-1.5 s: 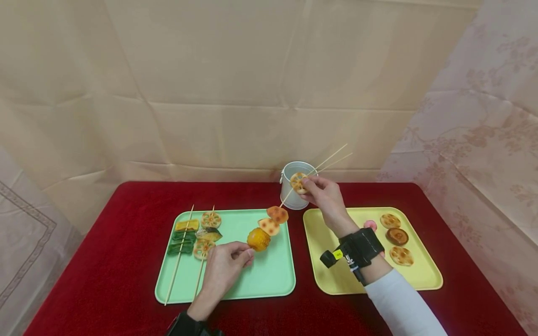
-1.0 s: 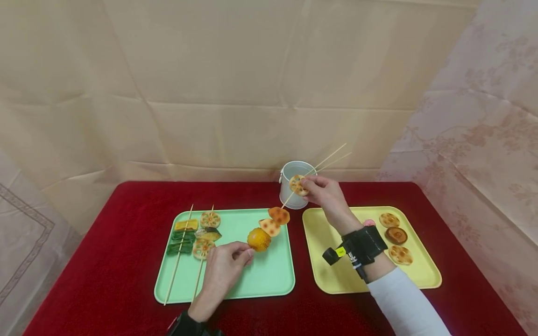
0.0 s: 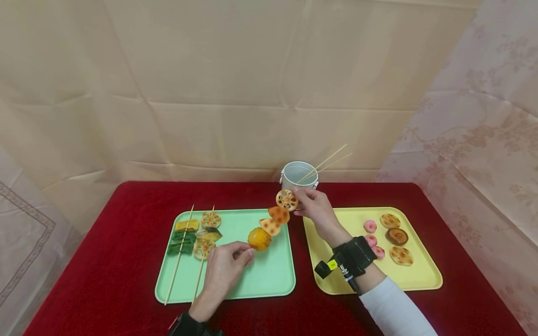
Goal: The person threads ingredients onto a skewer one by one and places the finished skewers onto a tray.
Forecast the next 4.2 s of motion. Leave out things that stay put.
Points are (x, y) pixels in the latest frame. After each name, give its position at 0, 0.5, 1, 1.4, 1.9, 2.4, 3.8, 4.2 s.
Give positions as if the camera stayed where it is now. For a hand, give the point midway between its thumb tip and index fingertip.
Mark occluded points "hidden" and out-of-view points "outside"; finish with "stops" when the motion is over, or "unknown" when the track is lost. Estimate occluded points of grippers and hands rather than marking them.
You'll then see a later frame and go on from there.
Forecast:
bamboo skewer with yellow ball and orange slices: (271, 226) (270, 229) (256, 239) (243, 242) (235, 240) (229, 245) stops
lotus root slice: (287, 200) (285, 202) (270, 210) (254, 212) (244, 211) (236, 218) stops
left hand: (255, 251) (254, 256) (243, 266) (233, 272) (226, 273) (222, 277) (225, 276) (233, 229)
right hand: (293, 191) (291, 193) (275, 201) (258, 204) (270, 203) (286, 220) (291, 221) (314, 215)

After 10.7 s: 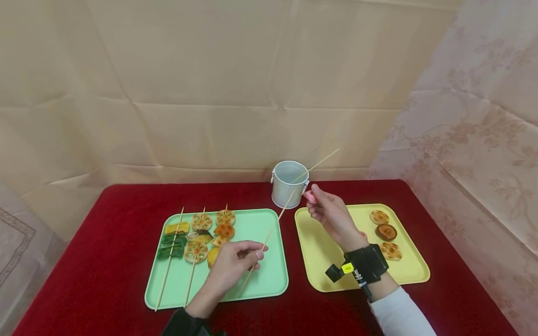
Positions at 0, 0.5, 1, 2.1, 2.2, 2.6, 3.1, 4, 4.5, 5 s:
bamboo skewer: (266, 242) (271, 249) (270, 249) (278, 240) (277, 240) (277, 240) (274, 239) (265, 238) (265, 235) (272, 238)
pink round food piece: (310, 197) (305, 195) (304, 195) (299, 192) (297, 194) (296, 197) (286, 208) (268, 224) (270, 226) (277, 230)
left hand: (266, 251) (270, 258) (269, 257) (280, 248) (279, 248) (278, 249) (277, 246) (266, 237) (267, 238) (274, 244)
right hand: (310, 191) (306, 190) (304, 191) (297, 190) (296, 191) (294, 195) (281, 208) (264, 224) (272, 218) (312, 209)

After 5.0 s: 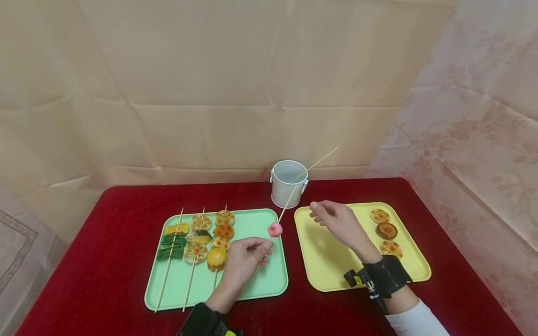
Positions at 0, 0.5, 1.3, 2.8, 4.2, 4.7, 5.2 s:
bamboo skewer: (271, 238) (268, 241) (263, 239) (263, 239) (266, 248) stops
pink round food piece: (275, 230) (272, 233) (266, 230) (267, 230) (270, 240) (271, 242) (274, 243)
pink round food piece: hidden hidden (359, 232) (317, 211) (302, 199) stops
left hand: (273, 244) (271, 249) (267, 246) (267, 246) (266, 255) (266, 257) (270, 257)
right hand: (311, 208) (342, 220) (353, 233) (313, 208) (303, 196) stops

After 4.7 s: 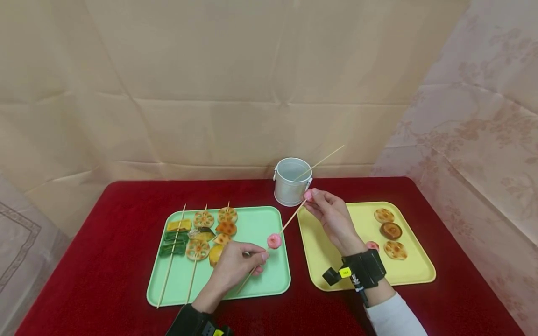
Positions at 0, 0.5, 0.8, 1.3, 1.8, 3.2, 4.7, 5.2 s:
bamboo skewer: (270, 247) (272, 248) (273, 248) (274, 245) (277, 241) (268, 236) (255, 238) (256, 237)
pink round food piece: (274, 241) (276, 242) (278, 241) (278, 237) (282, 233) (271, 227) (260, 228) (260, 228)
pink round food piece: (309, 195) (307, 196) (307, 196) (299, 198) (298, 195) (277, 211) (266, 215) (266, 215)
left hand: (269, 255) (272, 256) (274, 256) (275, 253) (281, 248) (271, 243) (259, 243) (260, 243)
right hand: (310, 191) (307, 192) (307, 193) (298, 198) (297, 191) (273, 211) (338, 217) (359, 234)

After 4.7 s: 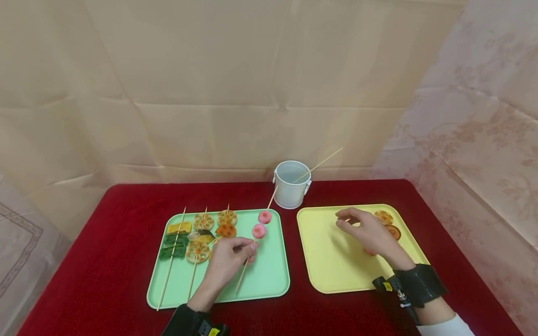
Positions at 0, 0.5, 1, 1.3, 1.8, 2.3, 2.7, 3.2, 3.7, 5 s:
bamboo skewer: (255, 240) (255, 239) (257, 239) (257, 239) (256, 240) (257, 240) (256, 241) (257, 242) (258, 242) (267, 251)
pink round food piece: (259, 231) (259, 230) (261, 230) (261, 230) (260, 231) (261, 230) (261, 231) (262, 232) (262, 232) (272, 244)
pink round food piece: (265, 217) (265, 217) (266, 217) (266, 217) (265, 217) (266, 217) (267, 218) (268, 218) (268, 218) (281, 231)
pink round food piece: (371, 251) (371, 251) (370, 250) (370, 249) (370, 245) (358, 229) (343, 219) (320, 210) (307, 198) (306, 197)
left hand: (259, 245) (259, 245) (261, 245) (261, 245) (260, 245) (261, 246) (261, 246) (263, 247) (263, 247) (268, 258)
right hand: (337, 219) (358, 236) (364, 244) (364, 247) (366, 246) (352, 229) (338, 215) (316, 206) (307, 194) (308, 193)

